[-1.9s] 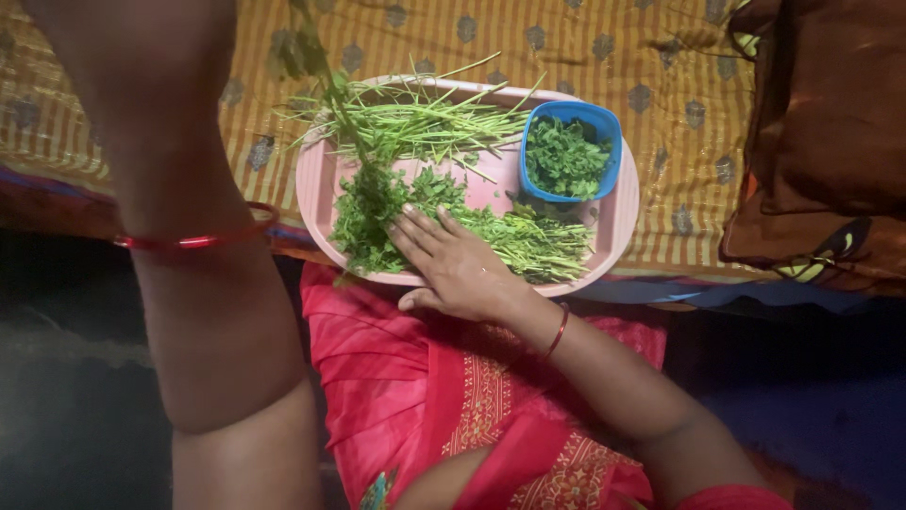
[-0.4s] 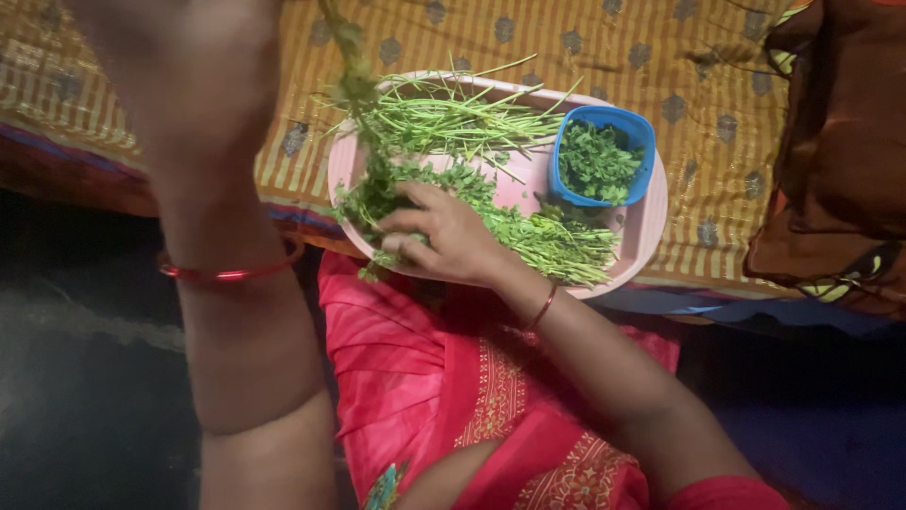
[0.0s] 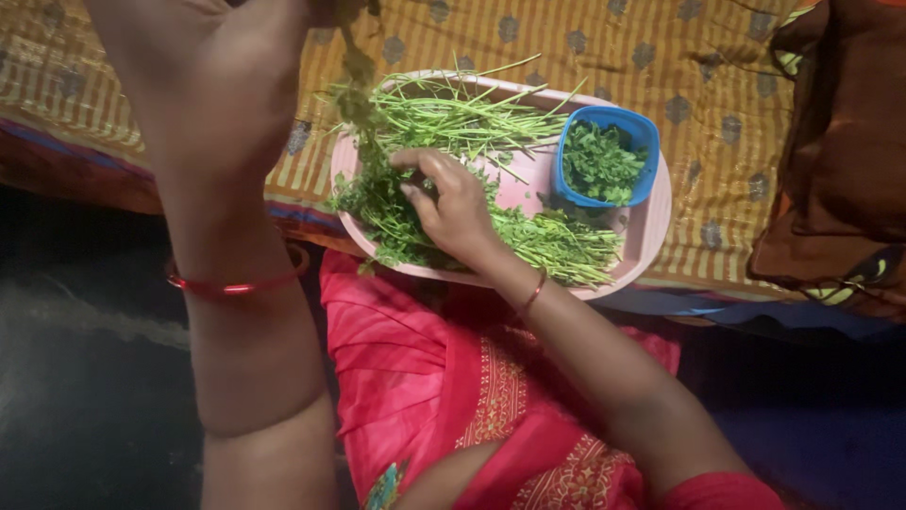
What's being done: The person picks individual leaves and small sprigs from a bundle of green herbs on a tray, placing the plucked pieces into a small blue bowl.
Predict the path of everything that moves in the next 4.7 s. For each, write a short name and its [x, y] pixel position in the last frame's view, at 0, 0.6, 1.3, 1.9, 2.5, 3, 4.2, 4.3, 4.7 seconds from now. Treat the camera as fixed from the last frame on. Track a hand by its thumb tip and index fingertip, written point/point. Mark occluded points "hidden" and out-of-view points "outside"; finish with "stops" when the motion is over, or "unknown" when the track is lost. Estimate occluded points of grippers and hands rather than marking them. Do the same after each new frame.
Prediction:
leafy coriander sprig: [360, 96] [344, 112] [403, 96] [466, 117] [466, 154] [460, 154] [472, 128] stops
left hand: outside outside outside [463, 74]/[434, 60] [480, 158]/[464, 112] [476, 161]/[462, 121] [488, 138]/[479, 95] [486, 136]/[477, 97] [489, 138]/[485, 95]
right hand: [405, 188]/[401, 165] [401, 203]/[399, 183] [496, 178]/[481, 165] [453, 189]/[496, 145] [497, 163]/[498, 154] [511, 172]/[500, 165] [506, 170]/[505, 156] [510, 168]/[505, 154] [489, 183]/[500, 152]

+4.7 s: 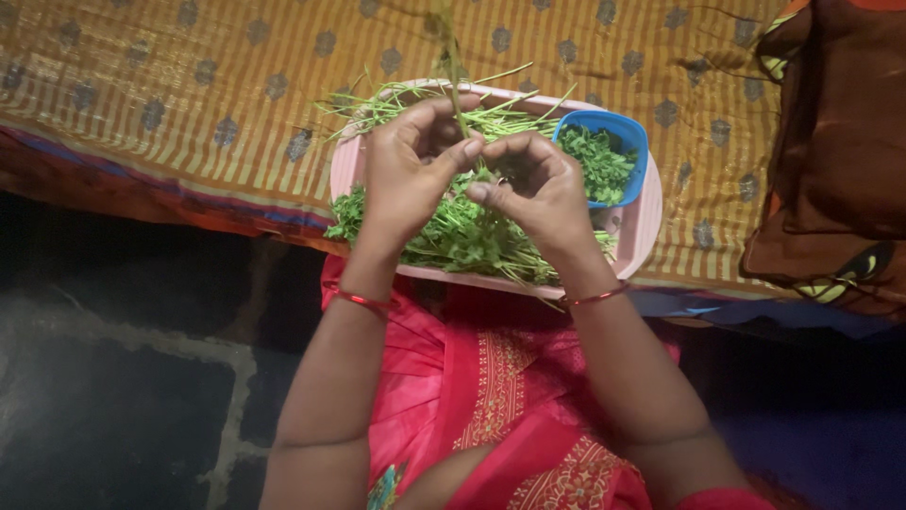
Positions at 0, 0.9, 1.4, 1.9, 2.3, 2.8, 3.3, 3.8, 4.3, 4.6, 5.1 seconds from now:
leafy coriander sprig: [463, 130] [475, 148] [453, 132] [448, 129] [450, 125] [465, 145] [448, 140] [460, 146] [447, 138] [453, 137] [462, 143]
left hand: [478, 143]/[473, 100] [487, 154]/[492, 122] [467, 133]/[465, 95] [463, 132]/[460, 93] [462, 131]/[454, 93] [491, 168]/[468, 93] [469, 152]/[450, 82] [482, 163]/[467, 91] [469, 150]/[451, 80] [474, 152]/[455, 84] [482, 156]/[464, 86]
right hand: [479, 187]/[489, 156] [499, 167]/[489, 169] [511, 181]/[488, 178] [511, 178]/[509, 172] [488, 195]/[485, 180] [503, 180]/[499, 171] [518, 182]/[501, 177] [505, 190]/[498, 182] [519, 192]/[497, 199] [516, 196]/[512, 190] [504, 191]/[487, 176]

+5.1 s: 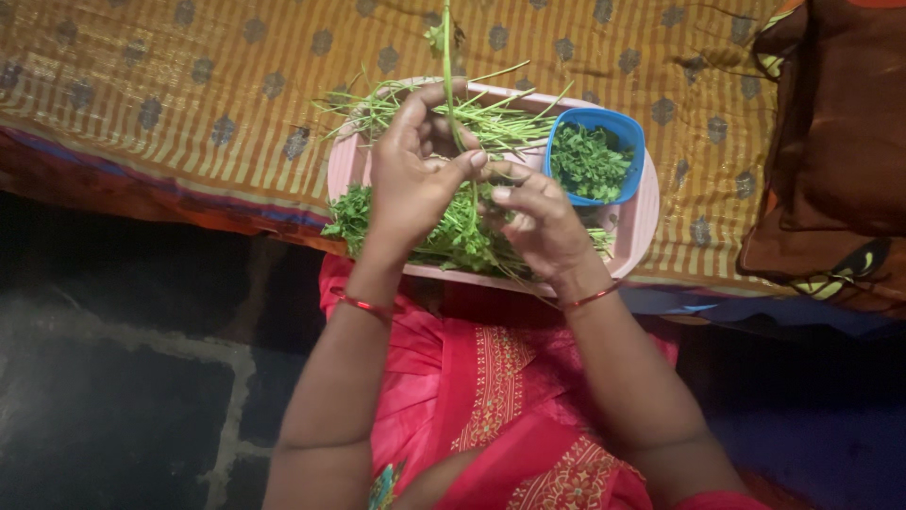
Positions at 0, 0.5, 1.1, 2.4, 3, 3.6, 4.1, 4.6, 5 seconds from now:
leafy coriander sprig: [459, 142] [446, 130] [441, 123] [439, 121] [439, 122] [434, 114] [412, 95] [420, 58] [486, 35]
left hand: [479, 155]/[460, 85] [476, 146]/[455, 81] [464, 126]/[435, 63] [468, 126]/[432, 61] [468, 128]/[436, 61] [464, 119]/[428, 52] [447, 106]/[413, 42] [448, 116]/[429, 47] [422, 103]/[439, 59]
right hand: [501, 189]/[484, 174] [523, 181]/[517, 178] [487, 204]/[486, 189] [504, 196]/[488, 195] [482, 209]/[474, 204] [500, 199]/[483, 202] [491, 210]/[481, 207] [573, 144]/[565, 138] [621, 158]/[595, 131]

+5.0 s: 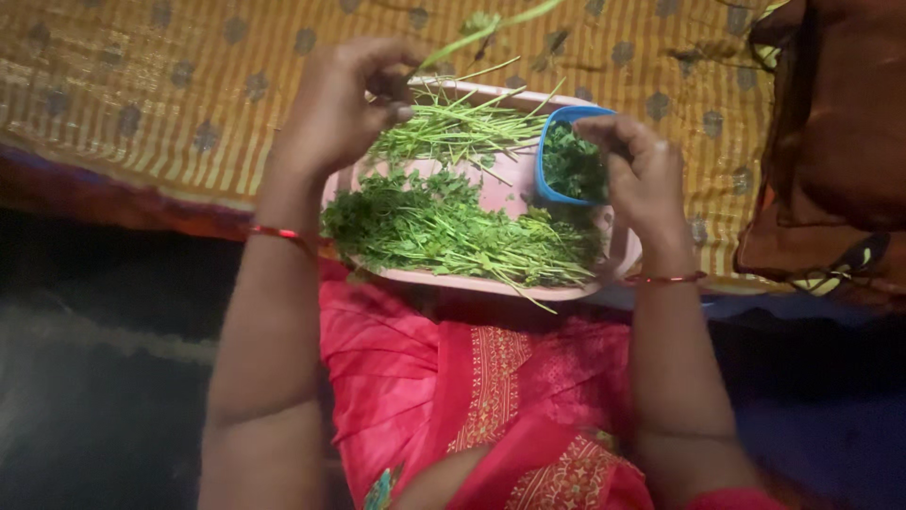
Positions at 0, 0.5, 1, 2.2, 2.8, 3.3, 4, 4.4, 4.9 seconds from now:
leafy coriander sprig: [474, 34] [472, 95] hidden hidden hidden hidden hidden hidden hidden
thick-stemmed coriander sprig: hidden hidden hidden [416, 161] [415, 97] [467, 130] [469, 112] [439, 105] [452, 108]
left hand: [410, 103]/[426, 59] [372, 127]/[388, 99] [458, 235]/[456, 239] [413, 139]/[417, 138] [415, 124]/[415, 110] [474, 152]/[467, 137] [480, 145]/[464, 136] [464, 122]/[443, 115] [471, 121]/[450, 117]
right hand: [612, 155]/[586, 128] [611, 153]/[596, 133] [594, 157]/[588, 145] [469, 249]/[478, 187] [468, 242]/[468, 183] [468, 196]/[481, 165] [511, 178]/[504, 173] [498, 202]/[478, 185] [496, 201]/[487, 207]

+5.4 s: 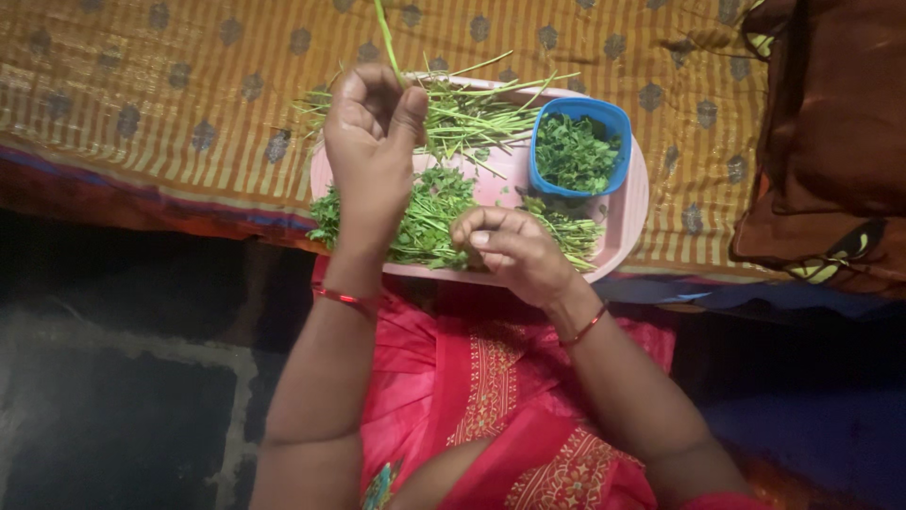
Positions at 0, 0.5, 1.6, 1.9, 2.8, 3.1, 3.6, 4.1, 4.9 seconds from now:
long thin coriander sprig: hidden hidden hidden hidden [410, 126] [440, 121] [418, 89] [418, 95] [416, 87]
left hand: [423, 90]/[405, 87] [418, 87]/[403, 84] [443, 230]/[446, 233] [451, 226]/[456, 220] [412, 117]/[408, 102] [448, 111]/[444, 97] [398, 19]/[388, 25] [420, 66]/[398, 60] [439, 91]/[415, 85]
right hand: [479, 236]/[462, 235] [497, 212]/[500, 212] [599, 147]/[592, 135] [579, 172]/[566, 161] [520, 199]/[504, 177] [435, 222]/[435, 157] [409, 248]/[377, 220] [520, 167]/[511, 153] [438, 227]/[469, 119]

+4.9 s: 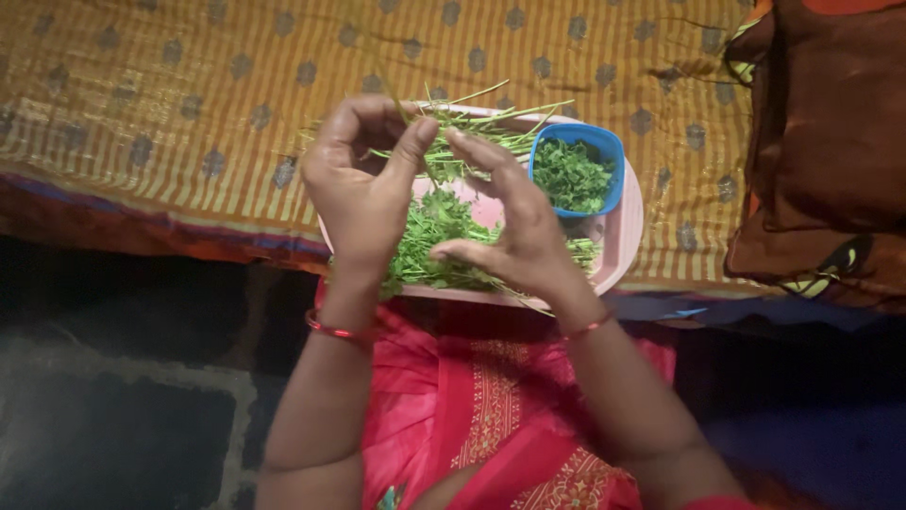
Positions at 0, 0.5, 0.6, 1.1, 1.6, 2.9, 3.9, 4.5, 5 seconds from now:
long thin coriander sprig: [406, 120] [425, 144] [430, 151] [415, 119] [383, 114] [533, 145] [480, 111] [477, 89] [458, 112]
left hand: [428, 124]/[406, 118] [466, 170]/[448, 140] [469, 181]/[452, 151] [456, 153]/[441, 136] [415, 123]/[403, 107] [483, 206]/[475, 177] [459, 171]/[450, 150] [423, 135]/[428, 122] [401, 142]/[409, 125]
right hand: [429, 251]/[457, 150] [474, 188]/[472, 175] [479, 182]/[477, 172] [505, 183]/[496, 176] [474, 229]/[475, 210] [498, 195]/[489, 186] [493, 186]/[483, 178] [560, 148]/[546, 136] [616, 161]/[588, 138]

